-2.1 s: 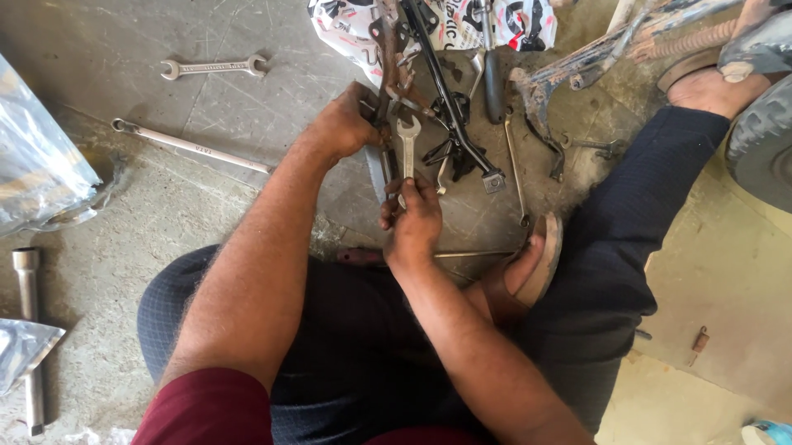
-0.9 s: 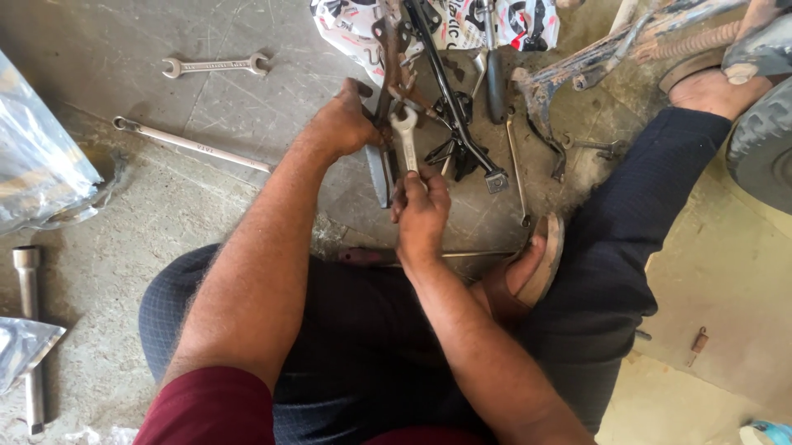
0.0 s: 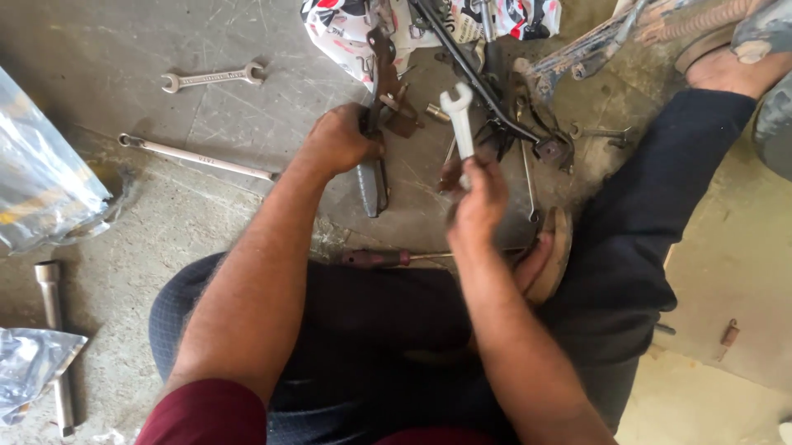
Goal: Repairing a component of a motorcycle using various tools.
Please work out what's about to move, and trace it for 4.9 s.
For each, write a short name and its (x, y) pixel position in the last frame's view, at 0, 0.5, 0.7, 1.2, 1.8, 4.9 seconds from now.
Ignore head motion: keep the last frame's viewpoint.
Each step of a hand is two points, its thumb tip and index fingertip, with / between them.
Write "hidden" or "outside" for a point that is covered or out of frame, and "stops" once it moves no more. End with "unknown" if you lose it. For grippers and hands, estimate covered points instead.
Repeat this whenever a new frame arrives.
silver open-end wrench: (464, 138) (464, 171) (448, 176) (461, 190) (460, 186) hidden
rusty footrest bar with rubber pegs: (381, 74) (412, 74) (420, 86) (414, 84) (409, 74) (384, 99)
left hand: (380, 150)/(367, 121) (412, 163)/(404, 135) (418, 181)/(422, 167) (420, 187)/(431, 160) (417, 183)/(428, 156) (395, 158)/(406, 200)
right hand: (470, 163)/(468, 156) (468, 192)/(465, 179) (445, 196)/(450, 182) (468, 208)/(475, 186) (464, 201)/(469, 183) (466, 151)/(454, 137)

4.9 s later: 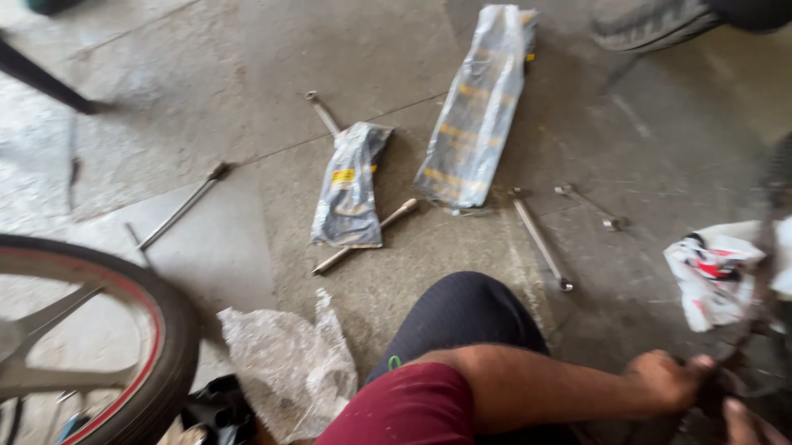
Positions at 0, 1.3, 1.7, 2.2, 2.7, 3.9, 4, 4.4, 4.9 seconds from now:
rusty footrest bar with rubber pegs: (750, 315) (753, 311) (786, 310) outside (787, 323) outside outside outside outside
left hand: (712, 364)/(678, 400) (711, 353)/(680, 386) (730, 348)/(717, 378) (745, 349)/(725, 379) (751, 358)/(724, 386) (742, 399)/(747, 405) (742, 401)/(749, 404) stops
right hand: (759, 419)/(756, 394) (705, 407)/(699, 406) (729, 402)/(720, 401) (729, 401)/(728, 401) (736, 408)/(733, 408) (742, 428)/(749, 420) (740, 425)/(746, 416) (731, 422)/(743, 420) (738, 422)/(751, 418)

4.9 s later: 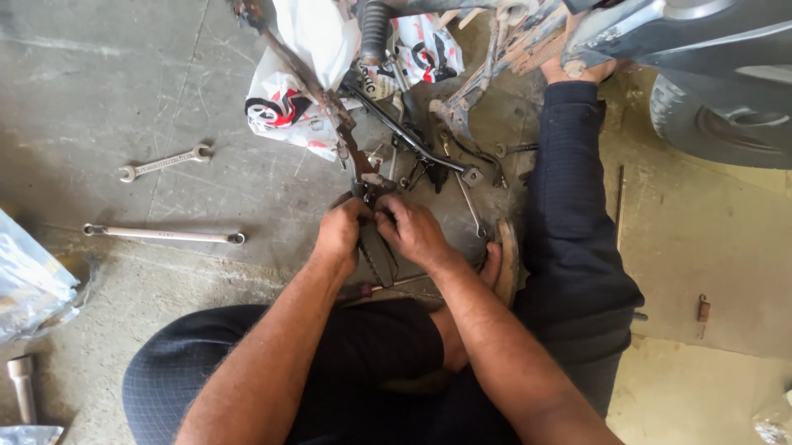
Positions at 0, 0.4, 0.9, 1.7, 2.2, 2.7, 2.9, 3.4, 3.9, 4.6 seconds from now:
silver open-end wrench: hidden hidden hidden hidden hidden hidden hidden (394, 231) (449, 242) (404, 233)
rusty footrest bar with rubber pegs: (342, 126) (344, 127) (347, 132) (346, 134) (339, 129) (337, 128) (336, 125) (342, 130) (341, 132) (350, 144)
left hand: (363, 208)/(372, 198) (366, 208)/(375, 197) (364, 206)/(371, 205) (355, 195)/(370, 199) (349, 193)/(367, 196) (342, 195)/(367, 197) (340, 196)/(366, 199) (348, 189)/(368, 196) (352, 192)/(372, 198) (355, 194)/(369, 204)
right hand: (377, 218)/(380, 207) (378, 220)/(381, 211) (379, 220)/(383, 208) (377, 219)/(379, 209) (376, 221)/(375, 191) (396, 274)/(402, 265) (400, 281)/(400, 263) (401, 256)/(405, 242) (449, 268)/(450, 278) (428, 246)/(417, 245)

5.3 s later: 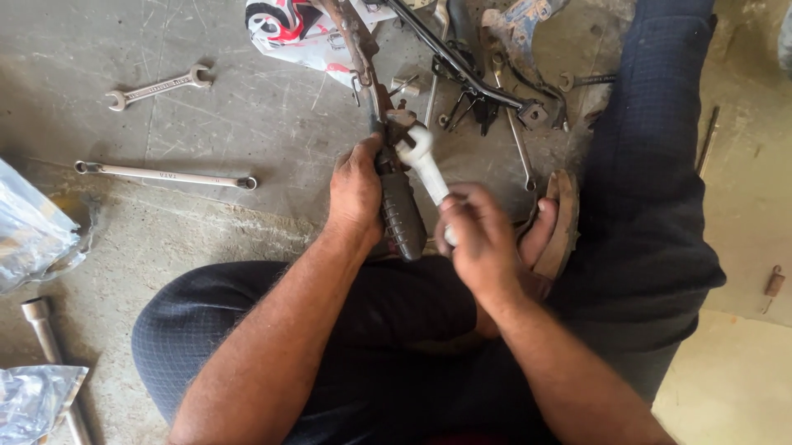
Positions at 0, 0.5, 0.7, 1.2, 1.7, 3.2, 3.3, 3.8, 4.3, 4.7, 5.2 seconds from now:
silver open-end wrench: (434, 183) (500, 151) (458, 168) (449, 170) (430, 166) (423, 174) (414, 174) (443, 170) (433, 167) (403, 168) (430, 162)
rusty footrest bar with rubber pegs: (366, 74) (367, 74) (368, 74) (366, 75) (359, 78) (353, 81) (353, 82) (353, 82) (356, 84) (354, 81) (349, 79)
right hand: (456, 203)/(447, 195) (491, 181)/(489, 173) (459, 193)/(452, 187) (459, 193)/(455, 185) (437, 200)/(443, 179) (426, 207)/(425, 177) (423, 202)/(423, 172) (449, 193)/(441, 168) (442, 193)/(443, 157) (421, 200)/(417, 165) (431, 199)/(434, 164)

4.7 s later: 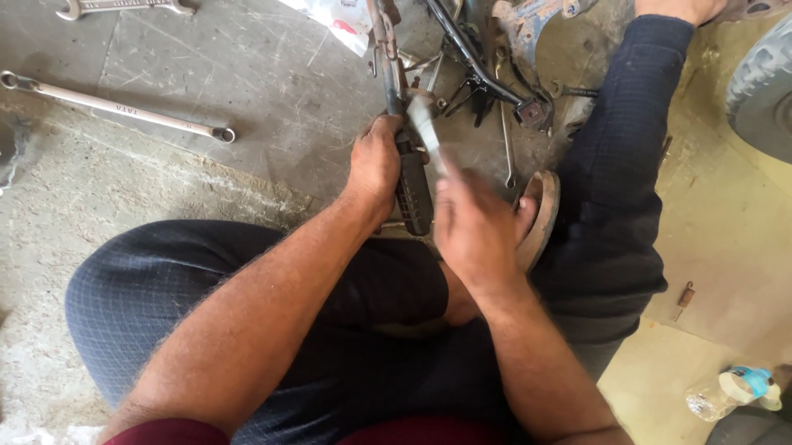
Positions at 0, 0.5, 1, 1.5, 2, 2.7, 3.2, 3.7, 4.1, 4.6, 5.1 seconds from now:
silver open-end wrench: (434, 151) (464, 149) (444, 166) (447, 164) (462, 157) (435, 168) (457, 159) (452, 167) (459, 158) (463, 163) (445, 172)
right hand: (447, 187)/(451, 150) (459, 187)/(468, 152) (443, 199)/(448, 168) (448, 197)/(457, 166) (453, 194)/(459, 166) (442, 196)/(445, 165) (456, 191)/(458, 164) (454, 187)/(452, 170) (461, 183)/(465, 175) (463, 187)/(468, 182) (451, 190)/(459, 186)

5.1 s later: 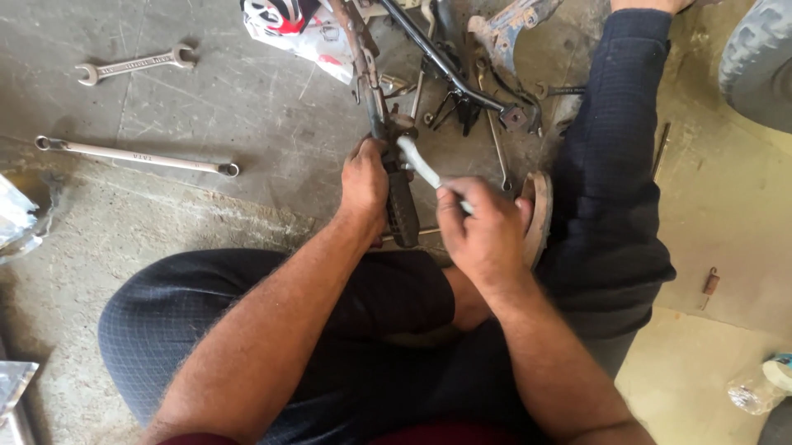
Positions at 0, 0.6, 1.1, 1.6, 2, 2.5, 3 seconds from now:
silver open-end wrench: (433, 177) (441, 168) (434, 169) (463, 158) (457, 170) (472, 167) (440, 177)
rusty footrest bar with rubber pegs: (369, 74) (369, 75) (367, 75) (379, 71) (380, 75) (387, 81) (377, 63)
left hand: (378, 141)/(397, 135) (378, 142)/(396, 137) (377, 132)/(395, 135) (390, 134)/(396, 145) (384, 134)/(395, 147) (361, 118)/(403, 135) (361, 119)/(409, 137)
right hand: (441, 194)/(448, 189) (444, 187)/(448, 182) (441, 189)/(447, 180) (475, 188)/(468, 154) (464, 195)/(455, 174) (470, 182)/(454, 180) (443, 193)/(441, 190)

